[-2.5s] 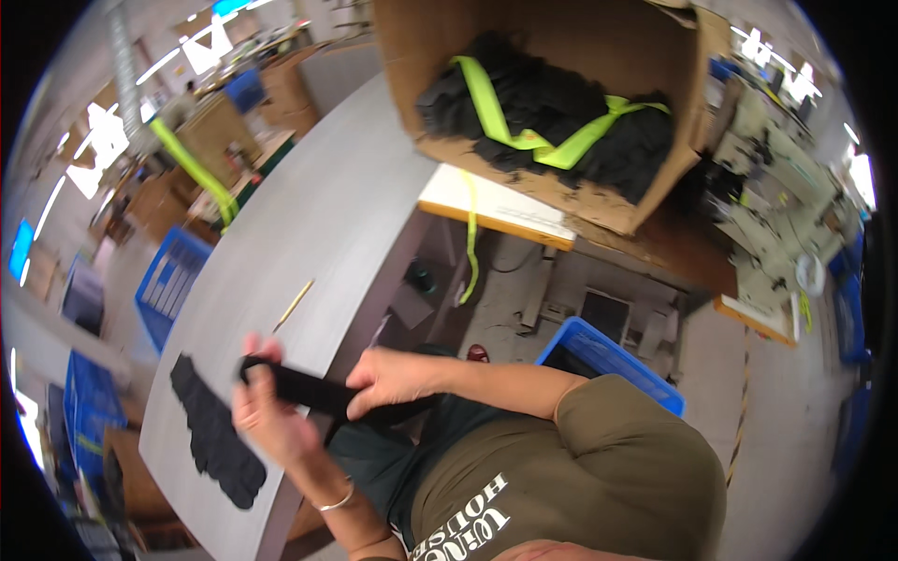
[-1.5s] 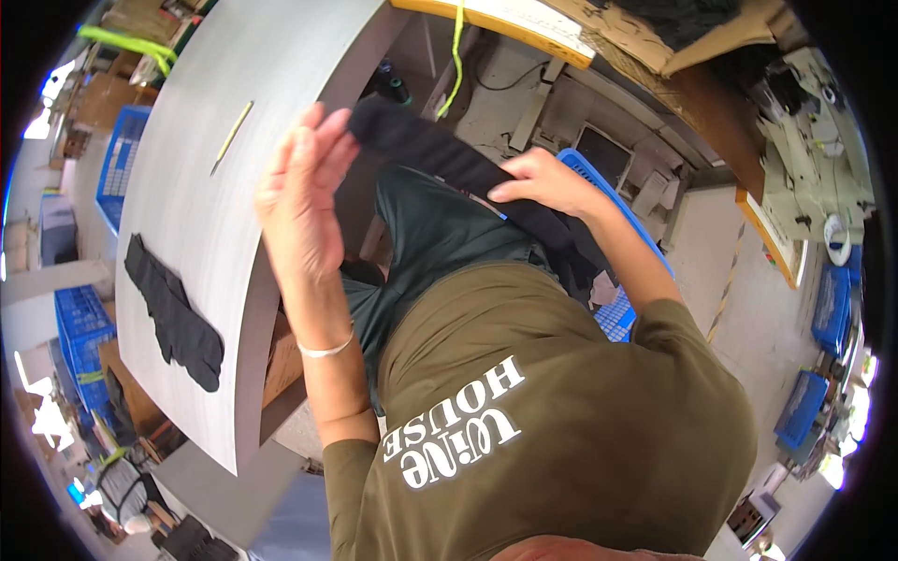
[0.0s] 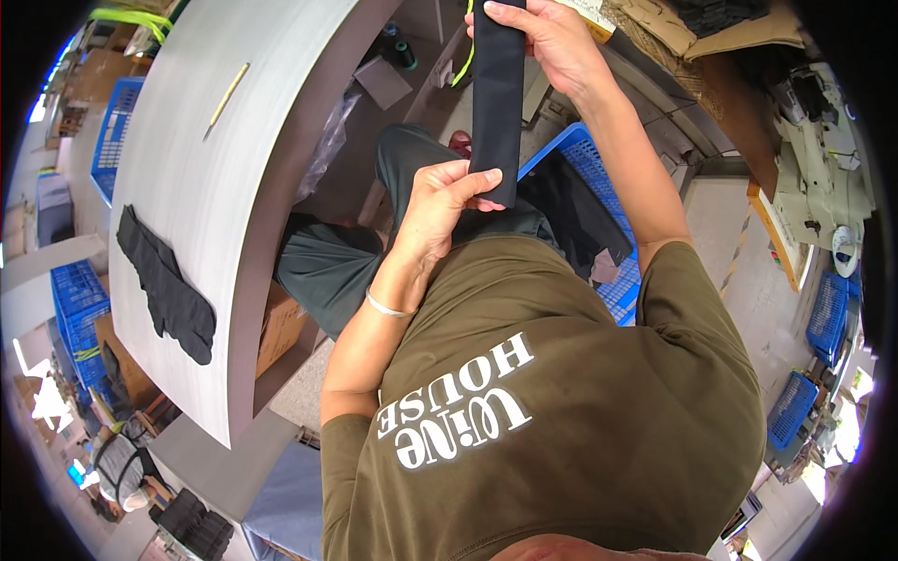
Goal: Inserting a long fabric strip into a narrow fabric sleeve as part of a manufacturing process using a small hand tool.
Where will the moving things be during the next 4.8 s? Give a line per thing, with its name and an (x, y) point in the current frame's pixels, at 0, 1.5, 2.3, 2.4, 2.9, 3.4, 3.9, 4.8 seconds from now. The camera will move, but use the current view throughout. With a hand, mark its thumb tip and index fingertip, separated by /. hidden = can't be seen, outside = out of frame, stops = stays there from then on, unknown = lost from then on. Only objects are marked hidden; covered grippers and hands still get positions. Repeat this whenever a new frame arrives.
long grey foam strip: hidden hidden outside (350, 53) (284, 154) (266, 170) (257, 146) (269, 147)
stack of black fabric sleeves: (166, 288) (166, 288) (166, 288) (166, 288) (166, 288) (166, 288) (189, 269) (166, 256)
left hand: (498, 171)/(498, 180) (410, 165)/(417, 160) (399, 141)/(402, 128) (358, 145)/(357, 127) (302, 176)/(304, 171) (324, 189)/(332, 191) (129, 245)/(130, 271) (116, 222)/(110, 226)
right hand: (490, 2)/(482, 17) outside (499, 36)/(494, 1) (435, 117)/(419, 86) (405, 186)/(388, 180) (246, 172)/(250, 172) (236, 151)/(238, 148) (242, 149)/(240, 147)

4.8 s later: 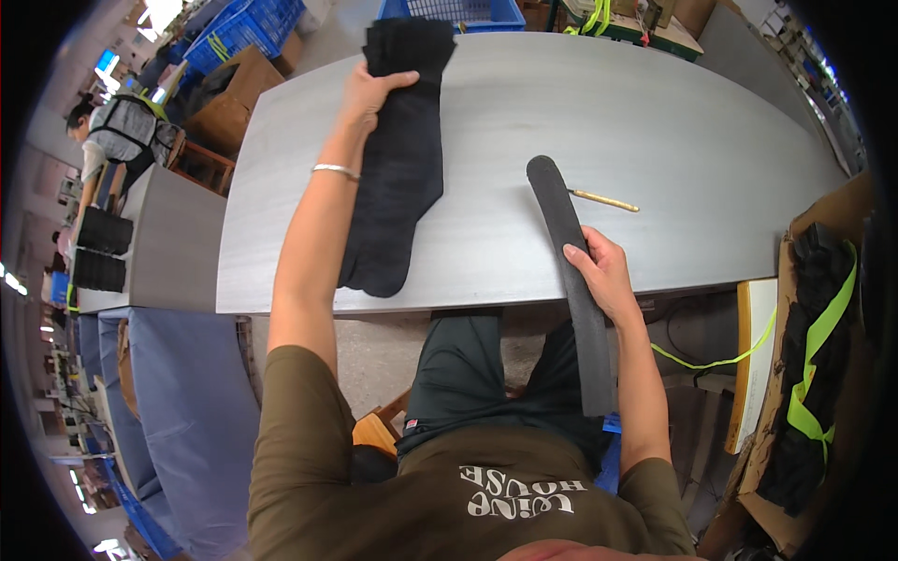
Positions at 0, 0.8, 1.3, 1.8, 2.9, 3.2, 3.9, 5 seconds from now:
long grey foam strip: (579, 278) (579, 283) (581, 286) (584, 280) (590, 282) (593, 307) (608, 314) (578, 344)
stack of black fabric sleeves: (397, 161) (145, 353) (267, 319) (377, 241) (404, 220) stops
single black fabric sleeve: hidden hidden hidden hidden (388, 193) (384, 187) (497, 197) (499, 219)
right hand: (569, 248)/(565, 236) (568, 239)/(564, 227) (572, 239)/(570, 223) (575, 244)/(574, 228) (584, 244)/(576, 233) (603, 275)/(595, 271) (616, 320)/(624, 305) (567, 341)/(578, 337)

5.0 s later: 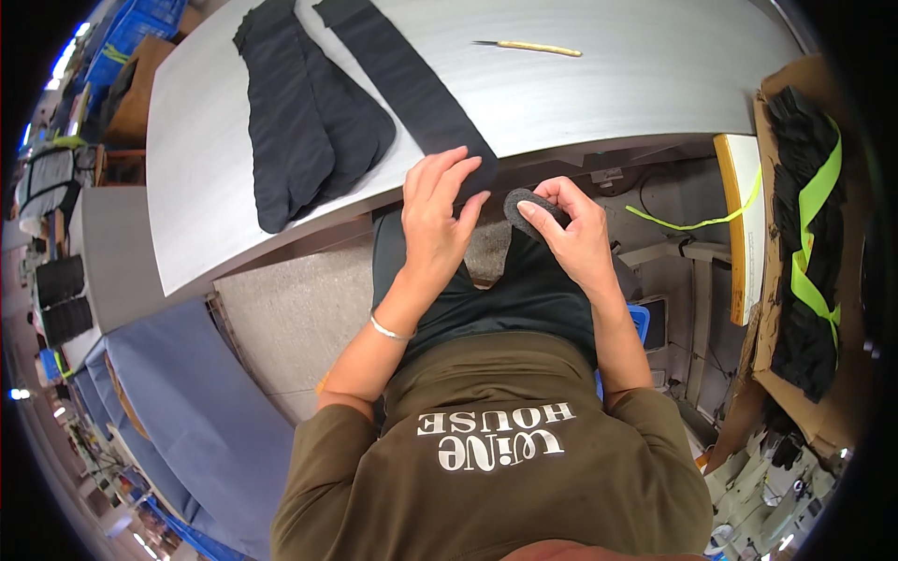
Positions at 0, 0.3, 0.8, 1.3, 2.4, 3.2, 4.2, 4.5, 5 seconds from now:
long grey foam strip: (540, 210) (516, 182) (476, 162) (472, 162) (511, 183) (511, 208) (510, 215) (501, 201) (495, 228)
single black fabric sleeve: (407, 84) (407, 75) (405, 81) (408, 81) (419, 89) (419, 102) (428, 120) (429, 115) (424, 113)
left hand: (477, 191)/(470, 162) (451, 157)/(449, 138) (445, 167)/(450, 149) (445, 172)/(442, 159) (480, 178)/(483, 179) (483, 203)/(491, 203) (471, 200)/(470, 197) (464, 185)/(469, 184) (469, 193)/(470, 187)
right hand: (525, 209)/(538, 202) (500, 177)/(509, 159) (462, 169)/(466, 131) (461, 176)/(465, 150) (495, 179)/(522, 152) (496, 211)/(505, 201) (491, 208)/(502, 202) (487, 202)/(490, 195) (486, 198)/(486, 190)

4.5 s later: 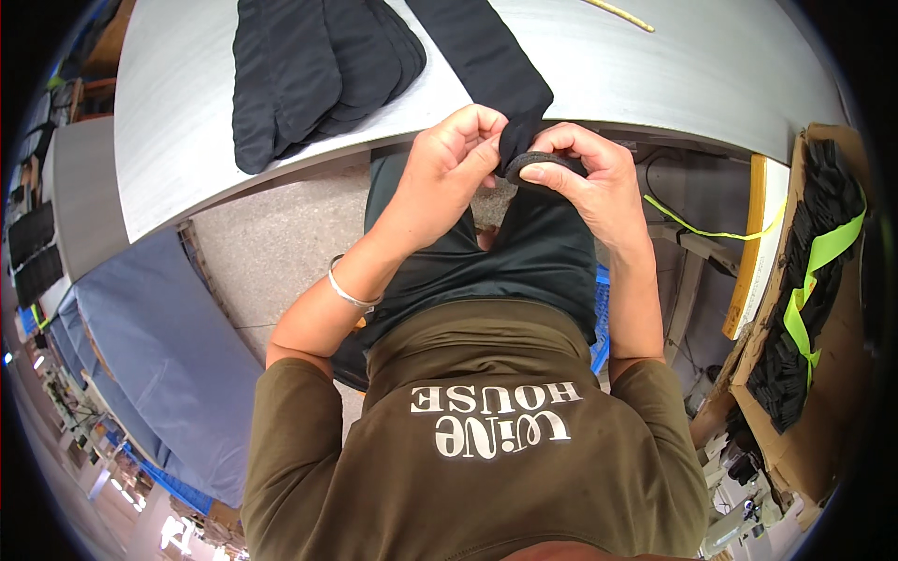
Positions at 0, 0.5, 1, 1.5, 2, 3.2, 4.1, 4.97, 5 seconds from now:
long grey foam strip: (544, 171) (530, 199) (530, 195) (522, 194) (597, 193) (550, 169) (560, 187) (572, 212) (572, 214)
single black fabric sleeve: (480, 50) (470, 46) (472, 50) (466, 50) (475, 46) (472, 47) (445, 10) (483, 27) (485, 30)
left hand: (503, 142)/(509, 142) (506, 153)/(508, 145) (514, 146)/(506, 145) (509, 144)/(502, 145) (490, 139)/(502, 127) (517, 148)/(515, 143) (541, 149)/(535, 140) (526, 131)/(528, 142) (530, 133)/(531, 143)
right hand: (528, 169)/(531, 160) (525, 162)/(525, 152) (536, 147)/(533, 132) (531, 154)/(529, 146) (629, 154)/(575, 164) (533, 152)/(546, 154) (553, 151)/(548, 127) (560, 134)/(564, 134) (562, 136)/(565, 135)

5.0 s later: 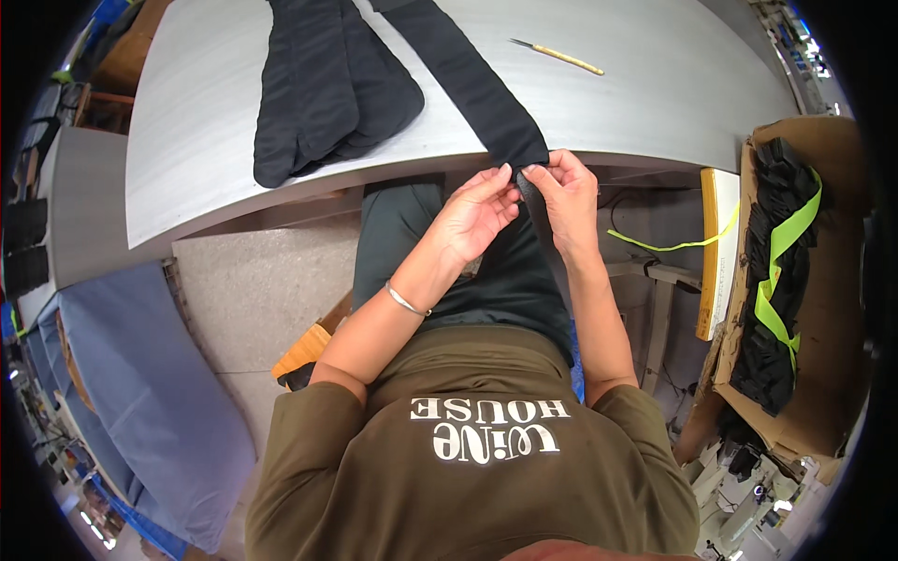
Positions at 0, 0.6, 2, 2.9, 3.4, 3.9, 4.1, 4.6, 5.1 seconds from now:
long grey foam strip: (542, 231) (540, 230) (538, 202) (545, 188) (539, 199) (538, 204) (540, 203) (547, 202) (552, 201)
single black fabric sleeve: (467, 81) (456, 87) (477, 89) (487, 99) (468, 63) (453, 80) (439, 77) (470, 74) (471, 89)
left hand: (503, 165)/(504, 175) (506, 165)/(511, 179) (517, 146)/(538, 159) (532, 174)/(541, 166) (517, 158)/(531, 162) (520, 148)/(530, 155) (527, 159)/(536, 170) (536, 159)/(546, 173) (539, 163)/(552, 172)
right hand: (529, 166)/(531, 166) (531, 171)/(541, 180) (527, 237)/(523, 189) (528, 199)/(529, 179) (535, 222)/(530, 185) (530, 229)/(530, 189) (530, 207)/(531, 177) (525, 201)/(529, 168) (534, 219)/(541, 193)

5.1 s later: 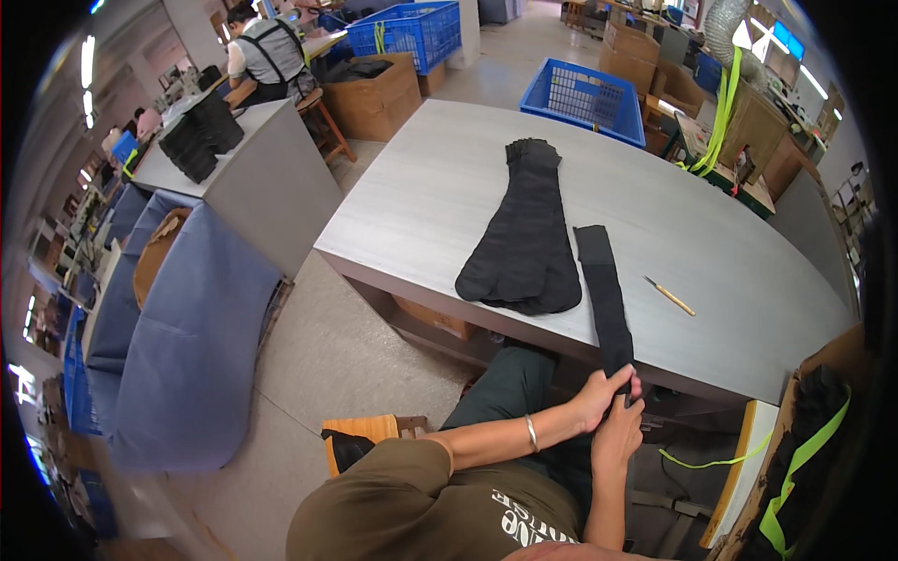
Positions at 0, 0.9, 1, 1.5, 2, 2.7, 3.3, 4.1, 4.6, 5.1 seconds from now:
long grey foam strip: (627, 400) (618, 378) (618, 377) (615, 381) (606, 390) (613, 400) (608, 391) (609, 394) (610, 392) (612, 380)
single black fabric sleeve: (608, 302) (613, 308) (615, 306) (611, 311) (606, 317) stops
left hand: (630, 367)/(635, 377) (625, 352)/(626, 367) (622, 339)/(626, 356) (620, 352)/(624, 366) (613, 361)/(617, 376) (618, 341)/(624, 353) (612, 341)/(615, 358) (615, 336)/(617, 355) (616, 341)/(623, 356) (617, 344)/(623, 363)
right hand: (609, 409)/(622, 392) (607, 388)/(609, 388) (607, 388)/(610, 381) (602, 396)/(610, 374) (596, 397)/(602, 382) (595, 424)/(610, 385) (596, 411)/(599, 389) (594, 419)/(602, 385) (590, 417)/(601, 390) (595, 417)/(607, 378)

